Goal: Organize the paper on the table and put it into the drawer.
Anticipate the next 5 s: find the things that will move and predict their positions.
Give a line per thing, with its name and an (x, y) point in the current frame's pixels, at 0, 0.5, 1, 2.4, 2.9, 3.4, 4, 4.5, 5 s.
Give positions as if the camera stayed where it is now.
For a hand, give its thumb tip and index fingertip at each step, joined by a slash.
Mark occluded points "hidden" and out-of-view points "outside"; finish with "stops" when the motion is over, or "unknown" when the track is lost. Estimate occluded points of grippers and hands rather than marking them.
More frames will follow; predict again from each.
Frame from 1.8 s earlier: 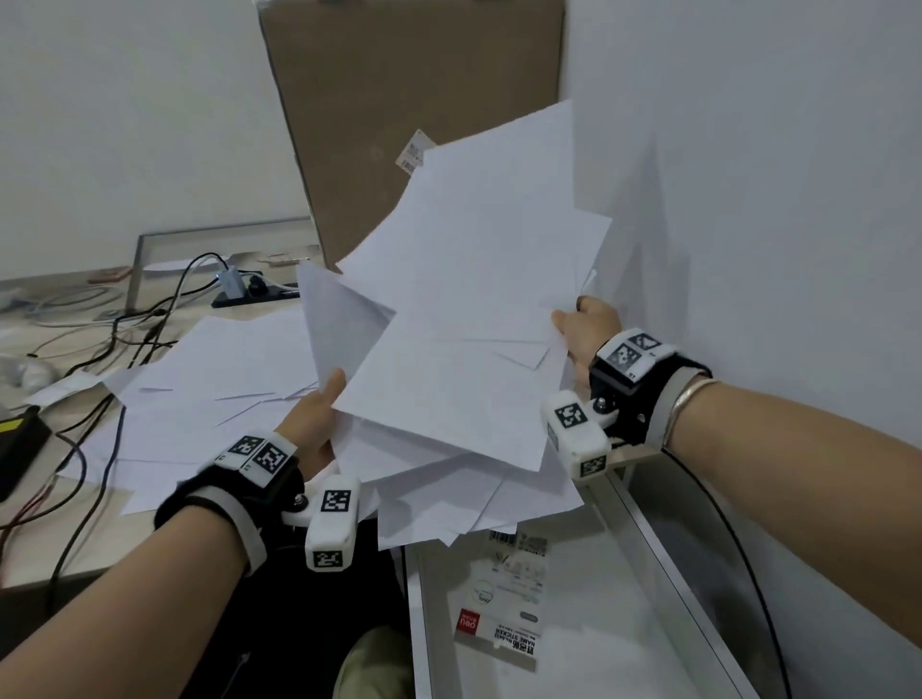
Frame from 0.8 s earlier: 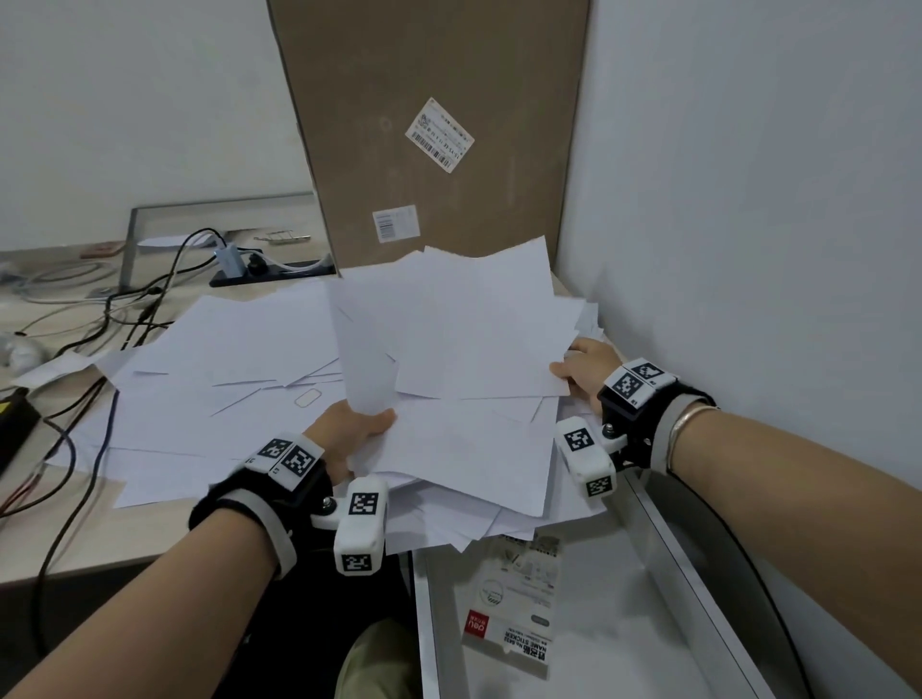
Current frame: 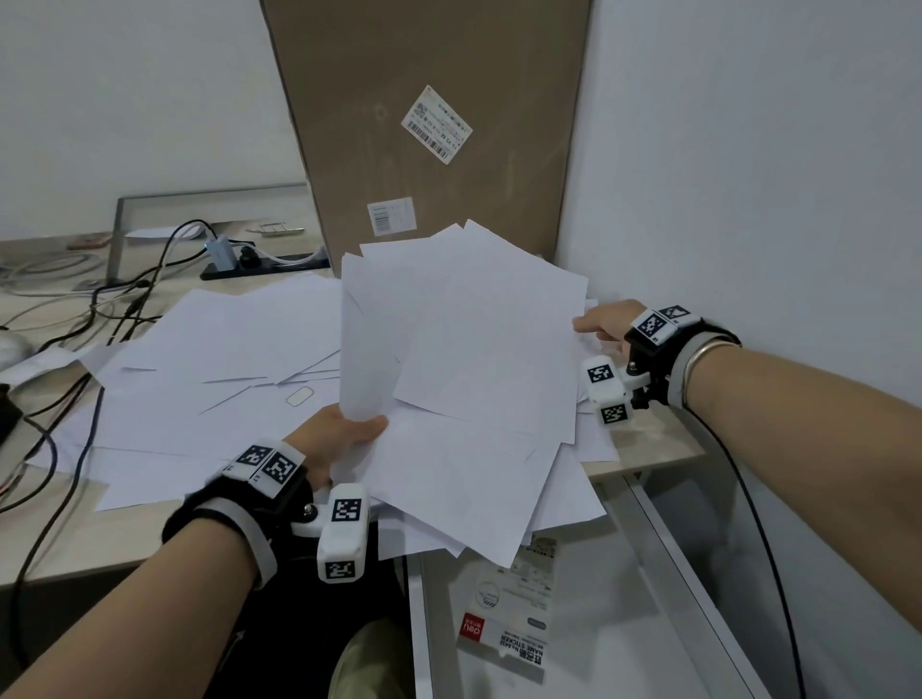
stack of white paper sheets: (461, 382) (464, 388) (451, 388) (479, 402) (373, 357) (335, 350) (430, 392) (438, 375) (455, 235)
white paper sheet: hidden hidden hidden hidden (586, 216) (538, 219) (495, 396) hidden hidden
left hand: (386, 425)/(383, 428) (391, 426)/(387, 431) (377, 399)/(374, 424) (399, 436)/(389, 438) (345, 413)/(331, 415) (325, 404)/(321, 410) (354, 401)/(364, 414) (369, 403)/(365, 395) (401, 310)/(394, 295)
right hand: (576, 323)/(589, 326) (586, 310)/(593, 307) (572, 371)/(574, 373) (570, 280)/(588, 286) (678, 211)/(690, 204) (648, 218)/(648, 213) (572, 311)/(568, 311) (530, 346)/(580, 334) (538, 244)/(533, 236)

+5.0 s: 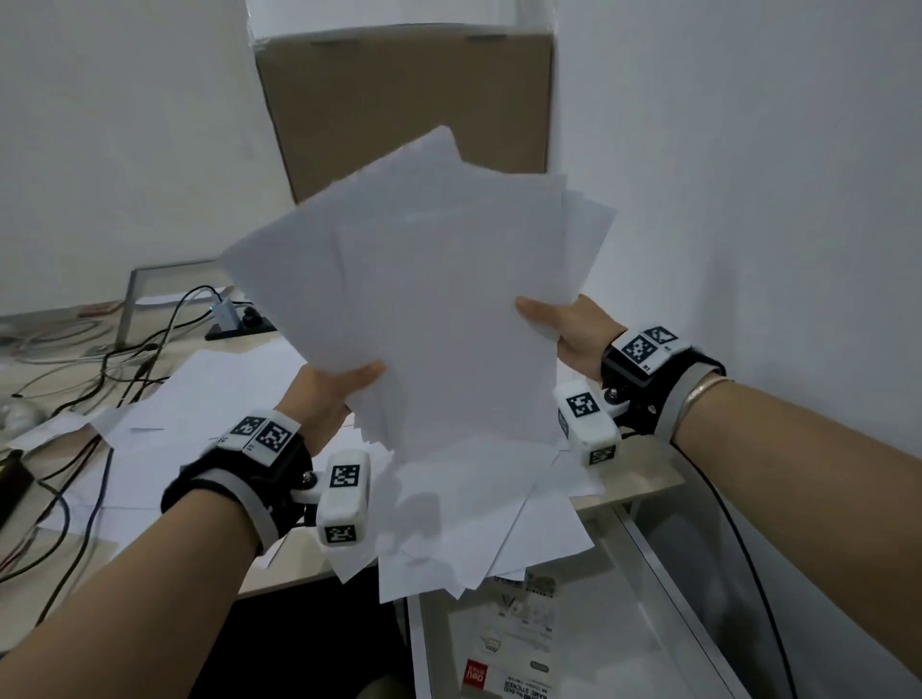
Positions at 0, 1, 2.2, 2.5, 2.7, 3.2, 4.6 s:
stack of white paper sheets: (439, 295) (443, 329) (378, 397) (362, 391) (376, 384) (377, 390) (411, 413)
fanned bunch of white paper sheets: hidden hidden (515, 393) (497, 394) (488, 396) (481, 385) (489, 306)
left hand: (394, 364)/(388, 350) (424, 371)/(414, 357) (355, 443)/(339, 452) (338, 441)/(321, 453) (349, 432)/(332, 445) (355, 442)/(339, 454) (391, 425)/(393, 432)
right hand: (512, 300)/(510, 292) (492, 367)/(491, 337) (546, 426)/(568, 406) (528, 420)/(536, 416) (510, 433)/(514, 424) (503, 391)/(520, 399) (534, 355)/(545, 345)

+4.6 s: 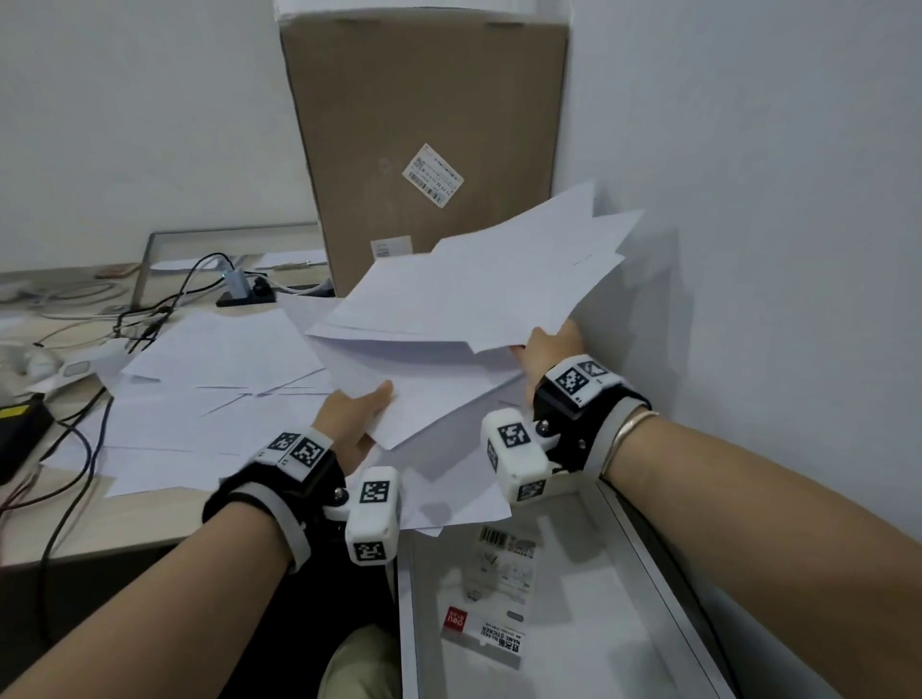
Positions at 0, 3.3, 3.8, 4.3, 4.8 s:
stack of white paper sheets: (411, 375) (373, 377) (409, 347) (432, 368) (446, 388)
fanned bunch of white paper sheets: (490, 281) (497, 330) hidden hidden hidden
left hand: (390, 384)/(393, 392) (385, 411)/(384, 398) (405, 396)/(405, 378) (355, 399)/(363, 395) (394, 427)/(383, 429)
right hand: (528, 328)/(540, 321) (522, 363)/(519, 371) (494, 402)/(494, 400) (553, 380)/(550, 372) (532, 398)/(533, 399)

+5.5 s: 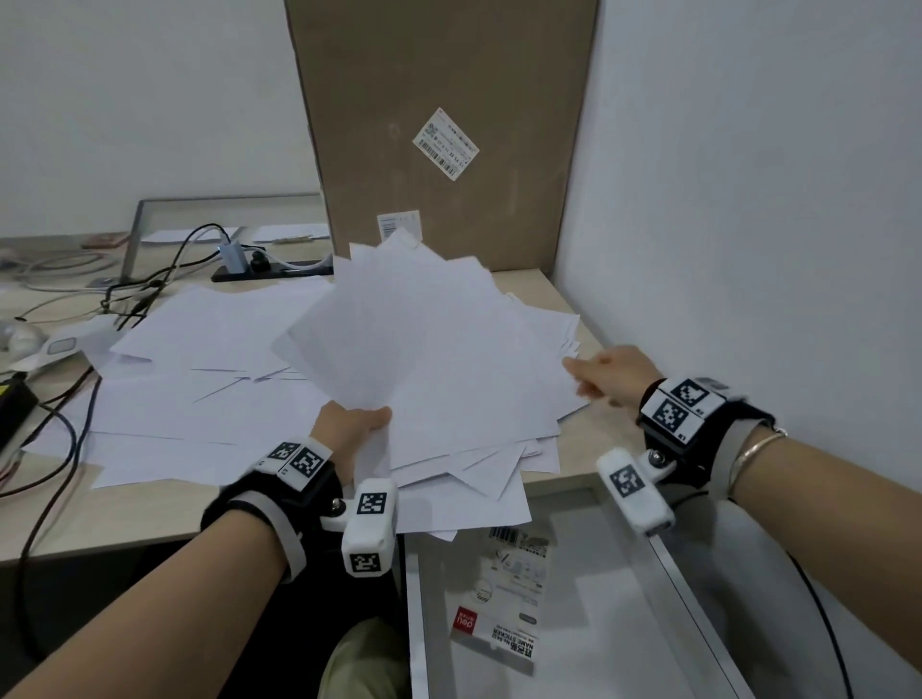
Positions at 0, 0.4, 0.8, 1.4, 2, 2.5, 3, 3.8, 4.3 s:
stack of white paper sheets: (432, 360) (451, 321) (455, 320) (463, 238) (475, 233) (469, 230) (466, 318) (421, 388) (403, 395)
white sheet with a small square mark: hidden hidden hidden hidden hidden hidden hidden (572, 193) (501, 260)
left hand: (388, 413)/(374, 407) (376, 366)/(377, 363) (375, 352)/(376, 351) (406, 278)/(398, 278) (419, 268)/(406, 257) (429, 313)/(416, 326) (431, 348)/(416, 354) (369, 413)/(360, 421) (353, 414)/(353, 419)
right hand: (561, 358)/(578, 382) (542, 327)/(553, 340) (538, 342)/(531, 345) (514, 280)/(523, 273) (533, 248)/(550, 259) (565, 199)/(550, 219) (578, 251)/(587, 274) (668, 223)/(648, 231) (630, 230)/(626, 244)

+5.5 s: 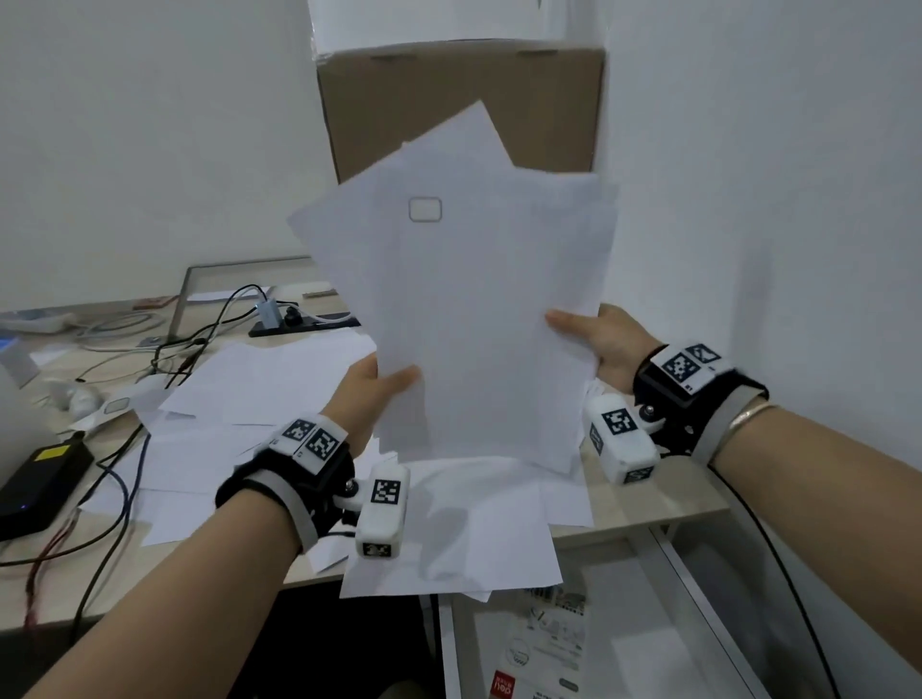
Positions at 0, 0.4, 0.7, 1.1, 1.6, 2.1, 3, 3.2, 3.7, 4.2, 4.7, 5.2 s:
stack of white paper sheets: (475, 303) (470, 313) (474, 315) (472, 332) (476, 341) (469, 347) (453, 385) (449, 394) (448, 396) (429, 399) (398, 398) (444, 414)
small bunch of white paper sheets: hidden hidden hidden hidden hidden hidden (557, 386) (557, 386) (545, 381) (561, 360) (659, 271) (568, 313)
left hand: (417, 371)/(419, 361) (433, 298)/(402, 273) (421, 252)/(357, 210) (422, 280)/(379, 255) (452, 381)/(449, 363) (444, 380)/(445, 377) (419, 440)/(407, 445) (426, 441)/(407, 450) (414, 444)/(400, 452) (414, 444)/(395, 450) (361, 440)/(360, 439) (419, 421)/(428, 453)
right hand: (546, 317)/(541, 316) (524, 318)/(525, 305) (546, 281)/(559, 263) (551, 299)/(546, 309) (510, 382)/(517, 363) (523, 396)/(524, 386) (583, 409)/(591, 412) (573, 407)/(582, 408) (567, 395)/(579, 403) (635, 386)/(629, 391) (696, 325)/(689, 318) (627, 374)/(620, 367)

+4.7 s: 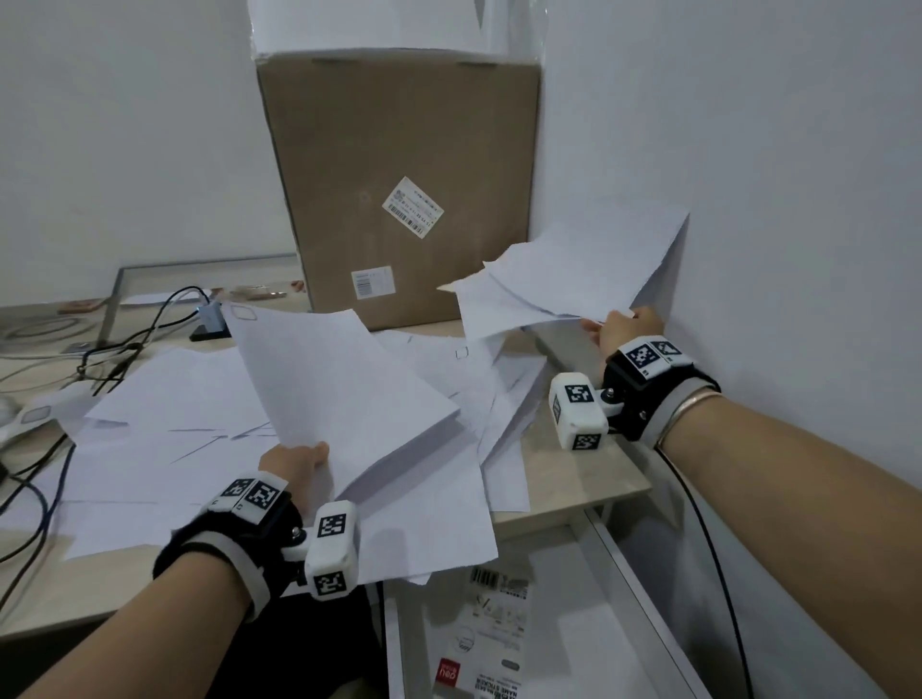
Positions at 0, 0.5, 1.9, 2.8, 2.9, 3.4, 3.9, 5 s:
stack of white paper sheets: (343, 396) (389, 410) (432, 420) (441, 433) (440, 433) (424, 410) (405, 422) (427, 437)
small bunch of white paper sheets: (583, 271) (501, 310) hidden hidden hidden hidden hidden hidden
white paper sheet: hidden hidden hidden hidden hidden (549, 402) (554, 338) (438, 429)
left hand: (305, 438)/(304, 439) (362, 418)/(373, 449) (386, 474)/(379, 479) (381, 433)/(379, 473) (371, 427)/(377, 472) (378, 481)/(385, 478) (373, 472)/(365, 478) (383, 456)/(394, 471)
right hand: (620, 320)/(614, 314) (559, 366)/(553, 361) (566, 425)/(573, 413) (533, 456)/(545, 449) (531, 455)/(545, 450) (555, 412)/(578, 401) (618, 384)/(609, 389) (509, 433)/(513, 438)

